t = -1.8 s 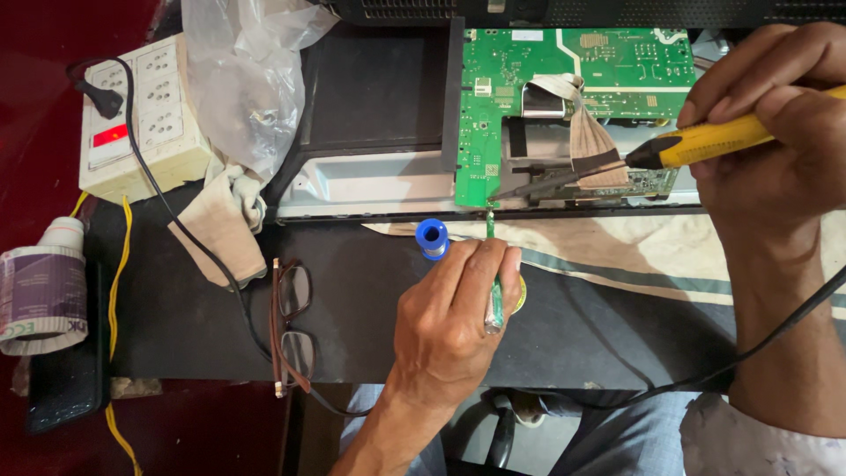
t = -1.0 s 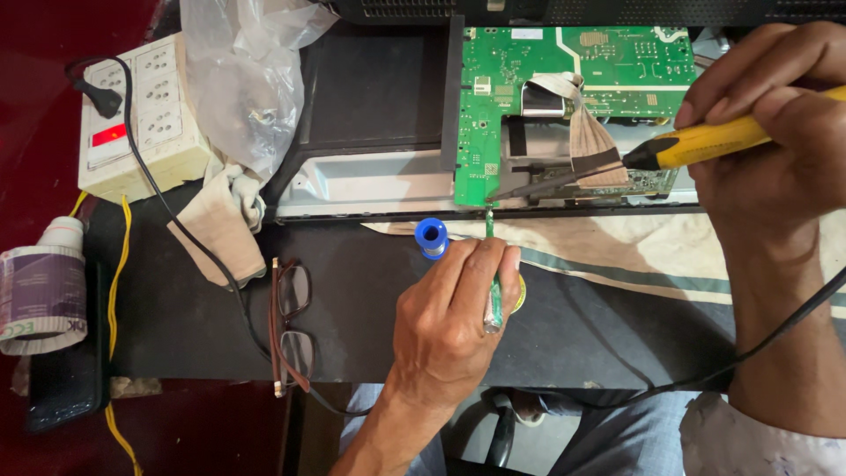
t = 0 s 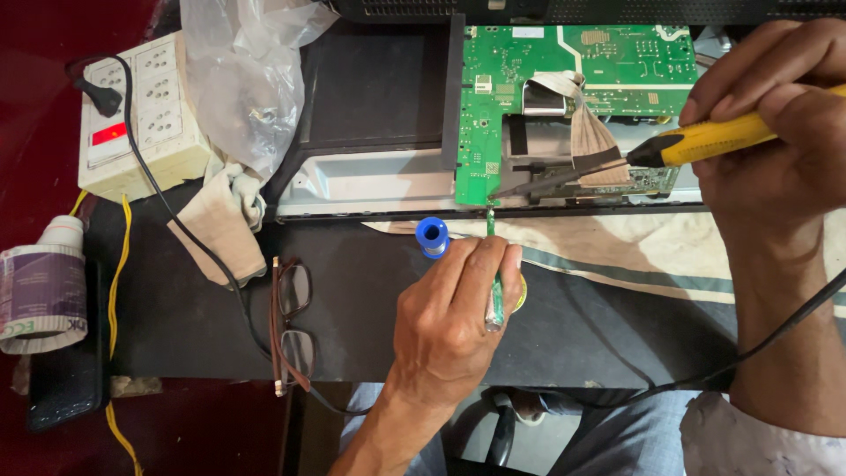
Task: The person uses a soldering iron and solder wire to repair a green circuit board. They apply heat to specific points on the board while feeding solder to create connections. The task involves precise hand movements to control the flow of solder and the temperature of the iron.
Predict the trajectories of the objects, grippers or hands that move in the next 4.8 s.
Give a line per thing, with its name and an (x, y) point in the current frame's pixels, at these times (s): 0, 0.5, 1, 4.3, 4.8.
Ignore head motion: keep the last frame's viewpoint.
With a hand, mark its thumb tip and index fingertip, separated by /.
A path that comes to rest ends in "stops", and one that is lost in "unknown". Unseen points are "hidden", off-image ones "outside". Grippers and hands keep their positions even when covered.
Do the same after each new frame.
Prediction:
green tester screwdriver: (494, 271) (493, 271) (494, 271) (529, 245) (523, 303)
left hand: (519, 255)/(504, 243) (518, 254)/(504, 244) (518, 256)/(503, 243) (538, 255)/(535, 250) (544, 306)/(533, 297)
right hand: (726, 84)/(766, 113) (798, 87)/(757, 138) (799, 90)/(755, 120) unknown

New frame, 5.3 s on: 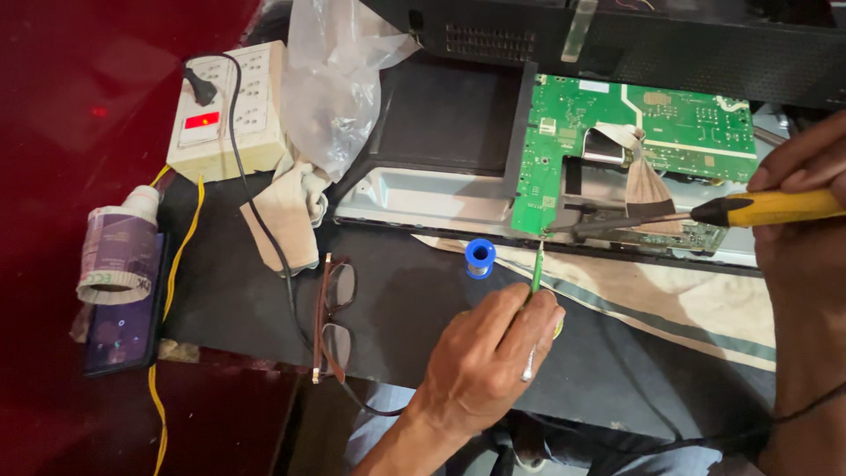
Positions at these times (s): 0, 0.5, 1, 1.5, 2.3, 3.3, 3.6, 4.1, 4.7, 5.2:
green tester screwdriver: (534, 307) (534, 303) (537, 301) (544, 305) (569, 308) (572, 307) (575, 307) stops
left hand: (558, 317)/(548, 301) (557, 315)/(549, 295) (564, 302)/(550, 288) (570, 310)/(556, 289) (604, 329)/(573, 283) (604, 385)/(572, 279) (624, 387)/(576, 279) (628, 386)/(577, 280) stops
right hand: (753, 183)/(790, 199) (766, 169)/(787, 190) (829, 168)/(791, 202) (833, 178)/(792, 207) (830, 173)/(788, 205) (836, 176)/(792, 207) (840, 177)/(794, 207) (842, 173)/(792, 206) (813, 161)/(784, 197) (821, 168)/(783, 201)

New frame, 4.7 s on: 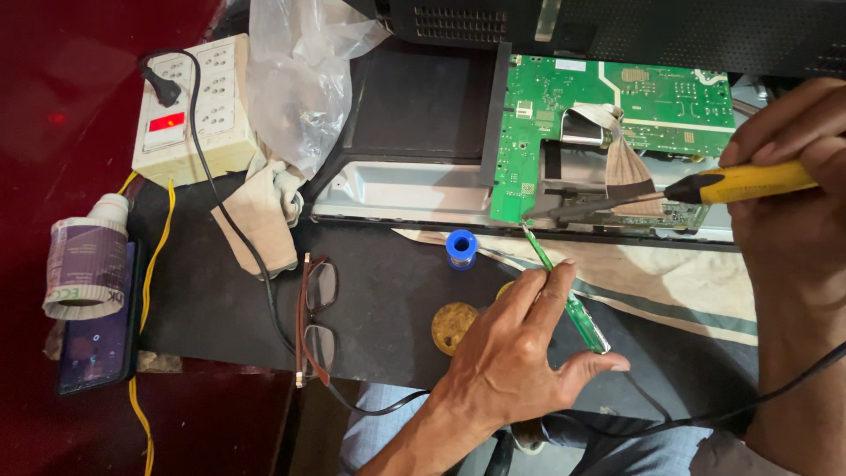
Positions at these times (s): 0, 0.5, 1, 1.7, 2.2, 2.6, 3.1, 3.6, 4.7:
green tester screwdriver: (566, 290) (567, 289) (569, 289) (571, 287) (574, 287) (576, 287) (569, 283) (499, 278) (484, 275)
left hand: (622, 371)/(563, 265) (623, 372)/(564, 266) (628, 373)/(563, 270) (632, 374)/(566, 270) (639, 372)/(565, 272) (646, 371)/(565, 270) (633, 365)/(572, 262) (489, 306)/(514, 246) (468, 308)/(493, 265)
right hand: (792, 131)/(765, 170) (800, 138)/(764, 173) (807, 135)/(771, 173) (778, 141)/(769, 169) (811, 131)/(770, 170) (832, 131)/(775, 177) (835, 127)/(772, 169) (824, 144)/(779, 180) (826, 137)/(777, 178)

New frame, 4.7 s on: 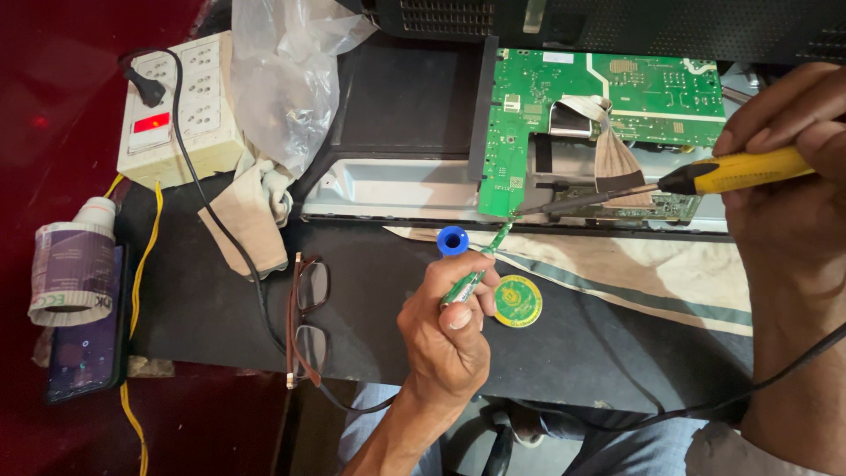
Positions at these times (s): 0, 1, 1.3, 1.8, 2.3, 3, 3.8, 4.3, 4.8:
green tester screwdriver: (476, 271) (473, 254) (473, 247) (474, 242) (475, 241) (479, 251) (507, 277) (515, 284) (515, 287)
left hand: (460, 304)/(485, 260) (466, 268)/(484, 242) (465, 256)/(484, 237) (469, 244)/(483, 231) (472, 242)/(484, 231) (478, 252)/(488, 238) (533, 326)/(512, 268) (537, 346)/(522, 284) (535, 353)/(526, 289)
right hand: (817, 124)/(769, 166) (820, 115)/(767, 160) (820, 114)/(764, 159) (813, 113)/(768, 155) (791, 114)/(764, 151) (808, 126)/(766, 164) (803, 122)/(761, 160) (735, 131)/(750, 153) (805, 125)/(763, 168)

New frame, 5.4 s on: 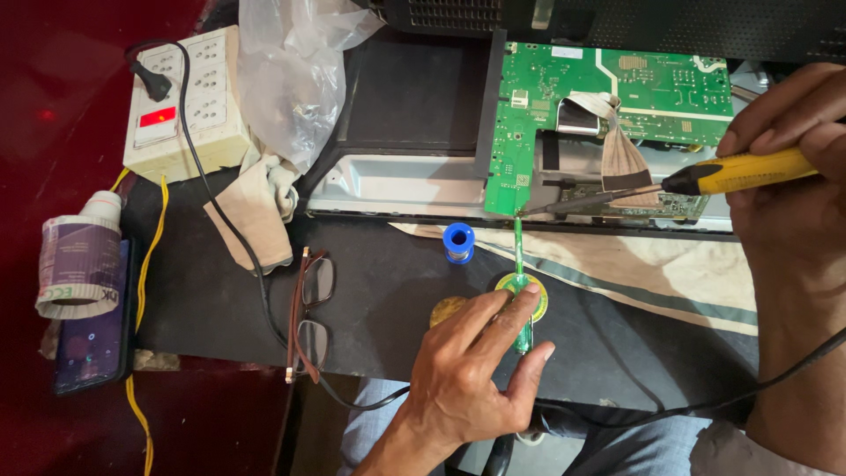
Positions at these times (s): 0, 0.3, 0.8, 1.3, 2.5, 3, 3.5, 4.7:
green tester screwdriver: (521, 284) (524, 284) (524, 284) (526, 284) (525, 283) (521, 283) (519, 283) (490, 267)
left hand: (544, 350)/(533, 287) (550, 354)/(537, 289) (553, 355)/(540, 292) (555, 355)/(541, 291) (552, 352)/(537, 287) (544, 348)/(532, 288) (543, 348)/(530, 288) (475, 308)/(477, 269)
right hand: (820, 120)/(769, 165) (816, 122)/(768, 164) (794, 117)/(764, 156) (802, 123)/(769, 163) (730, 140)/(764, 147) (822, 119)/(766, 157) (755, 123)/(758, 153) (814, 132)/(766, 167)

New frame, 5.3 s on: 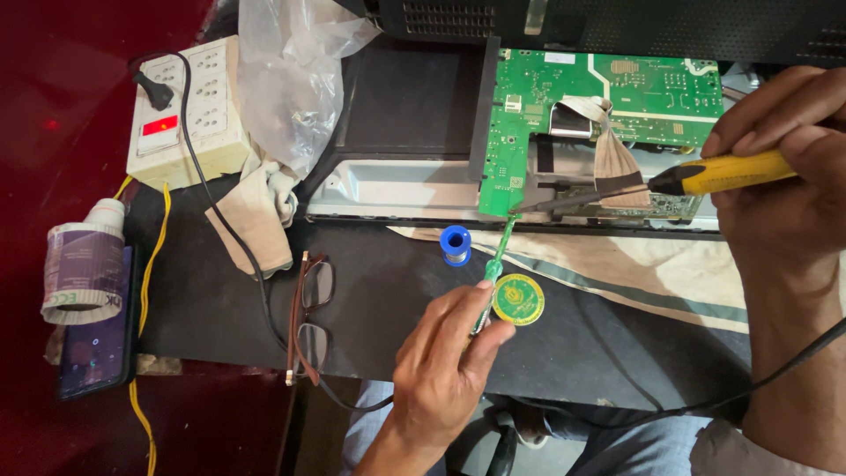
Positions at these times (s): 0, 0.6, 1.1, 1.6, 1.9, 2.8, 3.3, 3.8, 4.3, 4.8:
green tester screwdriver: (492, 274) (482, 263) (479, 264) (481, 263) (481, 264) (480, 262) (482, 266) (490, 282) (493, 281) (515, 292)
left hand: (506, 320)/(481, 283) (486, 305)/(473, 265) (481, 299)/(470, 264) (482, 299)/(471, 263) (483, 299)/(471, 263) (483, 296)/(471, 262) (487, 301)/(473, 266) (500, 314)/(484, 280) (515, 320)/(493, 281) (545, 351)/(523, 303)
right hand: (805, 129)/(756, 160) (789, 129)/(754, 161) (740, 133)/(764, 177) (795, 136)/(754, 163) (759, 128)/(755, 170) (786, 127)/(752, 165) (788, 134)/(751, 163) (790, 128)/(762, 165) (810, 132)/(767, 164) (820, 123)/(766, 161)

